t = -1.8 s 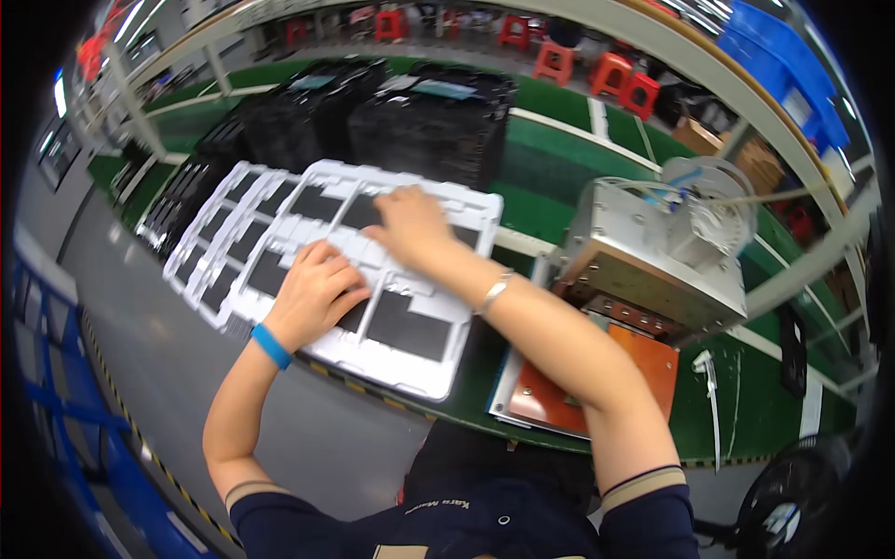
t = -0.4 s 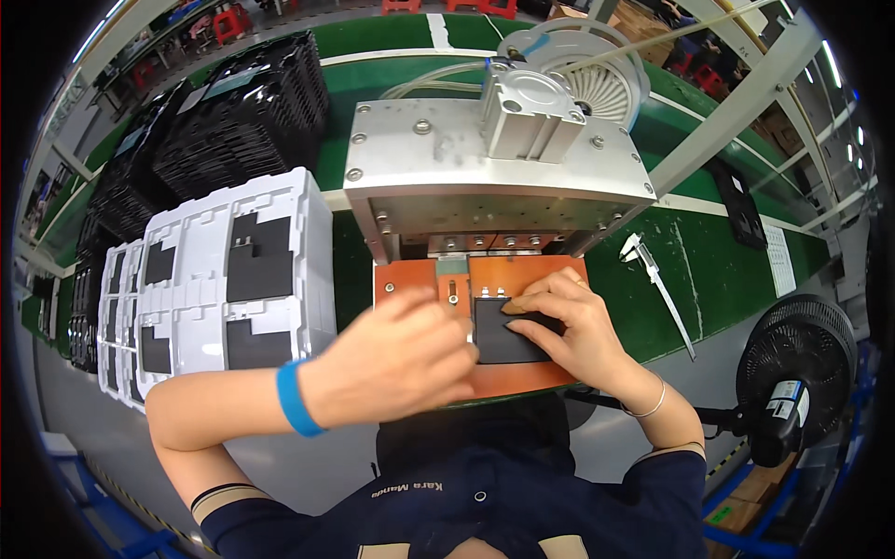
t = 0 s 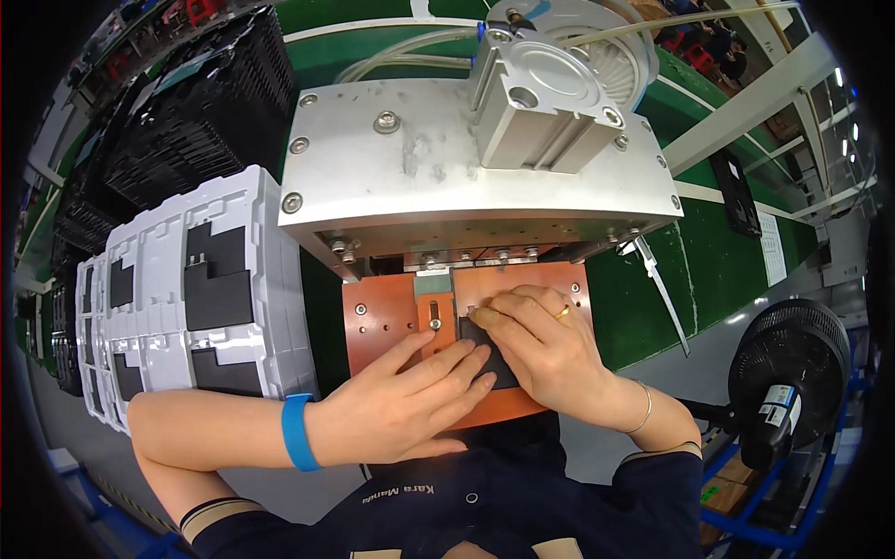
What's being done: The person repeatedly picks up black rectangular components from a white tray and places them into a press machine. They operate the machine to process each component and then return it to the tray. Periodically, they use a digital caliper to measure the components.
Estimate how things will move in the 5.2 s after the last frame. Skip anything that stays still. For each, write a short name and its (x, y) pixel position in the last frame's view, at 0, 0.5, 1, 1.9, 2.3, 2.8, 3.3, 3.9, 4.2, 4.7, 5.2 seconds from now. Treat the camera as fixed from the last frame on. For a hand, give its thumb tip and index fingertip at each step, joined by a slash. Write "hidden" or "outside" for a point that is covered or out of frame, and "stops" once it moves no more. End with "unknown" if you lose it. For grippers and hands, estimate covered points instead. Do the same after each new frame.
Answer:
black L-shaped component: (485, 352) (489, 351) (486, 311) (488, 316) (491, 315) (453, 348) (523, 342) (395, 362) (178, 289) (181, 237) (173, 252)
left hand: (460, 446)/(485, 379) (461, 443)/(479, 379) (467, 426)/(479, 344) (469, 423)/(481, 348) (466, 411)/(485, 345) (423, 375)/(428, 347) (513, 360)/(505, 349) (378, 386)/(384, 360) (121, 320)/(138, 302) (146, 248)/(143, 256) (141, 268)/(132, 250)
right hand: (503, 341)/(483, 309) (502, 334)/(489, 304) (507, 347)/(510, 311) (506, 349)/(513, 317) (511, 344)/(516, 311) (470, 388)/(502, 350) (532, 373)/(559, 338) (561, 297)/(561, 270) (571, 284)/(574, 267) (471, 321)/(478, 312) (241, 321)/(218, 286)

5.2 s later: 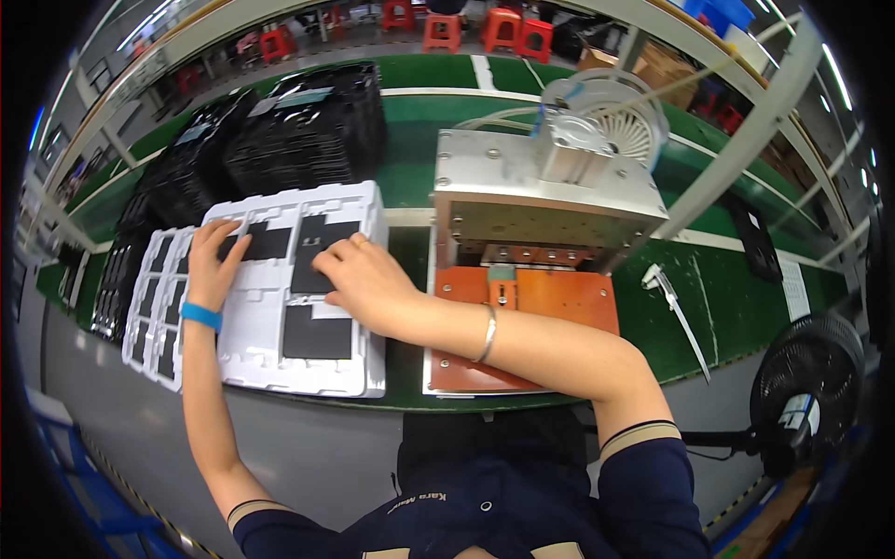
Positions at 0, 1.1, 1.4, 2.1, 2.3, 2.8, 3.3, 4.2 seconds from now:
black L-shaped component: (316, 270) (533, 331) (533, 328) (538, 312) (537, 301) (536, 307) (541, 310) (556, 310)
left hand: (242, 241)/(236, 225) (505, 405)/(530, 360) (505, 406)/(529, 365) (506, 390)/(525, 340) (514, 386)/(529, 328) (515, 390)/(528, 334) (515, 391)/(528, 335) (511, 330)/(515, 282)
right hand: (333, 299)/(321, 265) (547, 330)/(532, 304) (545, 326)/(531, 301) (550, 351)/(552, 317) (549, 337)/(552, 307) (548, 341)/(552, 312) (549, 339)/(555, 315) (566, 335)/(584, 307)

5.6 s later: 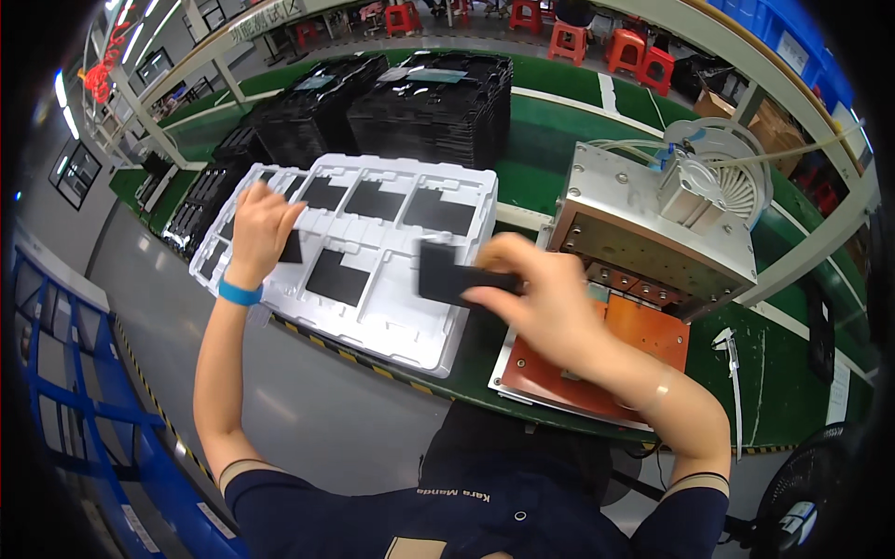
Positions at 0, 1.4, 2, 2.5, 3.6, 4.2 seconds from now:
black L-shaped component: (459, 277) (612, 363) (618, 351) (622, 330) (623, 337) (630, 331)
black L-shaped component: (287, 246) (418, 229) stops
left hand: (309, 209)/(298, 219) (569, 395)/(577, 375) (571, 387)/(586, 363) (573, 383)/(594, 357) (579, 383)/(602, 357) (577, 372)/(608, 350)
right hand: (469, 298)/(478, 265) (623, 360)/(619, 330) (618, 392)/(631, 362) (623, 370)/(637, 341) (623, 370)/(636, 353) (629, 362)/(641, 341)

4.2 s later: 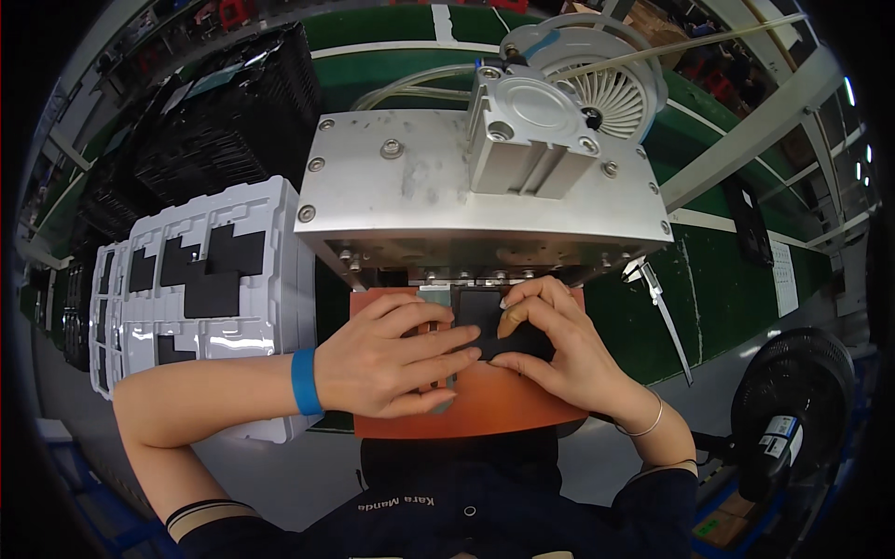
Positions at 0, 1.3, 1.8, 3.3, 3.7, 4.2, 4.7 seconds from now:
black L-shaped component: (491, 327) (176, 339) (146, 362) (138, 357) stops
black L-shaped component: (211, 292) (211, 292) (213, 292) (479, 360) (481, 359) (484, 338) (484, 324)
left hand: (441, 391)/(471, 356) (148, 355)/(148, 323) (149, 374)/(134, 357) (433, 403)/(470, 388) (431, 405)/(457, 393) (432, 407)/(460, 377) (440, 415)/(474, 363)
right hand: (505, 357)/(510, 332) (427, 376)/(414, 351) (238, 316)/(223, 278) (494, 343)/(478, 317) (495, 344)/(473, 318) (505, 381)/(510, 343) (502, 367)/(508, 333)

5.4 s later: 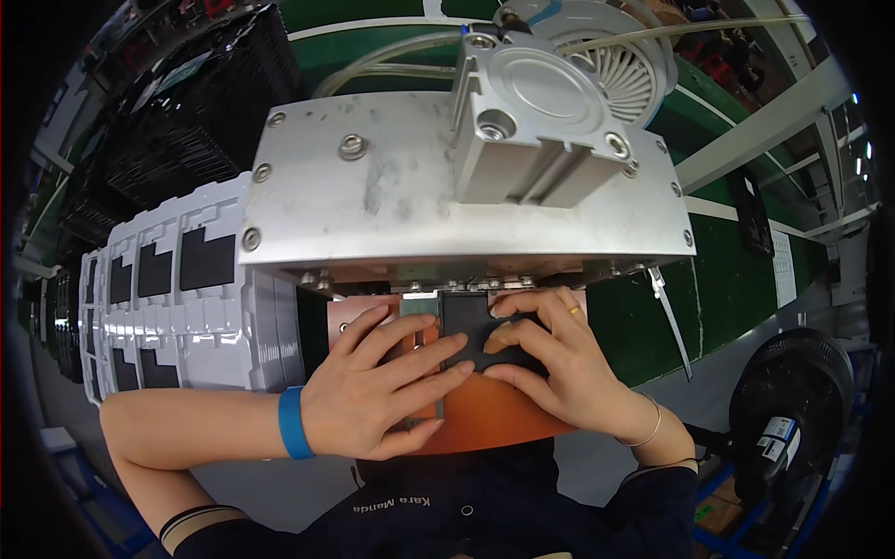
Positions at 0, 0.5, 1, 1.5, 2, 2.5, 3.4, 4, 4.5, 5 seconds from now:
black L-shaped component: (154, 273) (154, 273) (154, 273) (154, 273) (154, 273) (154, 273) (154, 273) (154, 273) (69, 304) (88, 326)
black L-shaped component: (157, 370) (157, 370) (157, 370) (157, 370) (157, 370) (157, 370) (157, 370) (157, 370) (111, 359) (113, 321)
black L-shaped component: (124, 370) (124, 370) (124, 370) (124, 370) (124, 370) (124, 370) (124, 370) (124, 370) (102, 408) (121, 371)
black L-shaped component: (477, 333) (550, 347) (575, 330) (541, 402) (165, 410) (201, 431) (189, 435) (193, 411) (137, 285) (112, 266)
white plastic tray: (162, 321) (162, 321) (162, 321) (162, 321) (162, 321) (162, 321) (179, 280) (172, 278) (104, 303) (109, 307)
left hand: (428, 423)/(465, 370) (453, 411)/(477, 368) (534, 401)/(505, 389) (515, 394)/(496, 388) (129, 401)/(123, 374) (177, 379)/(166, 370) (110, 314)/(117, 335) (88, 273)/(102, 275) (68, 371)/(77, 358) (96, 377)/(106, 383)
right hand: (497, 373)/(499, 343) (567, 352)/(590, 327) (593, 335)/(614, 321) (597, 363)/(602, 344) (616, 367)/(620, 369) (616, 354)/(623, 356) (436, 461)/(419, 458) (256, 419)/(223, 382) (263, 422)/(244, 409) (271, 415)/(259, 404)

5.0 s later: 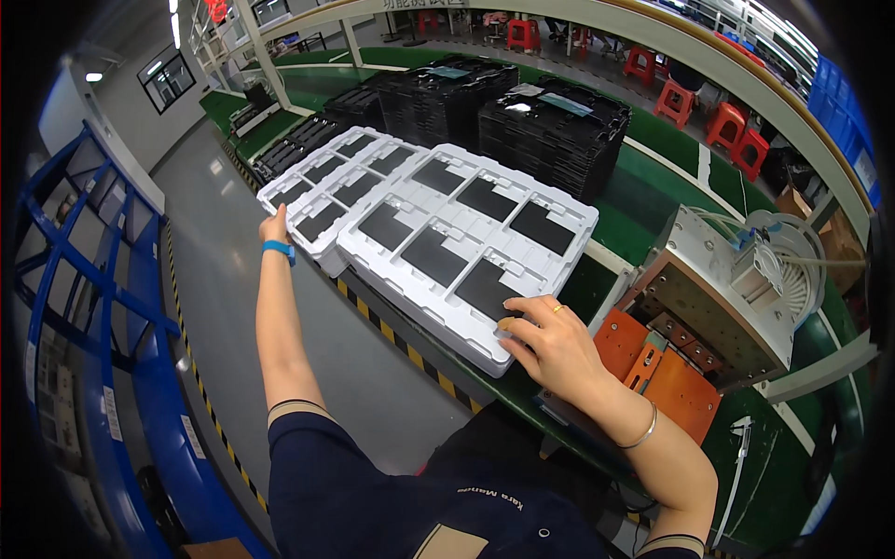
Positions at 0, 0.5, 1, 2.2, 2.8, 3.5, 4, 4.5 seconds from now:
black L-shaped component: (541, 228) (541, 228) (539, 225) (655, 410) (649, 405) (648, 408) (662, 381) (663, 382)
black L-shaped component: (438, 176) (438, 176) (438, 176) (499, 223) (512, 230) stops
left hand: (284, 202)/(283, 214) (303, 222)/(286, 213) (410, 166)/(410, 154) (576, 257)/(565, 252) (610, 413)/(623, 406) (600, 421)/(618, 413) (603, 416)/(635, 405) (608, 418)/(634, 406)
right hand: (508, 343)/(509, 330) (548, 277)/(547, 250) (541, 246)/(566, 226) (662, 414)/(673, 401) (653, 409)/(659, 379) (638, 444)/(660, 416) (655, 414)/(672, 394) (654, 415)/(673, 395)

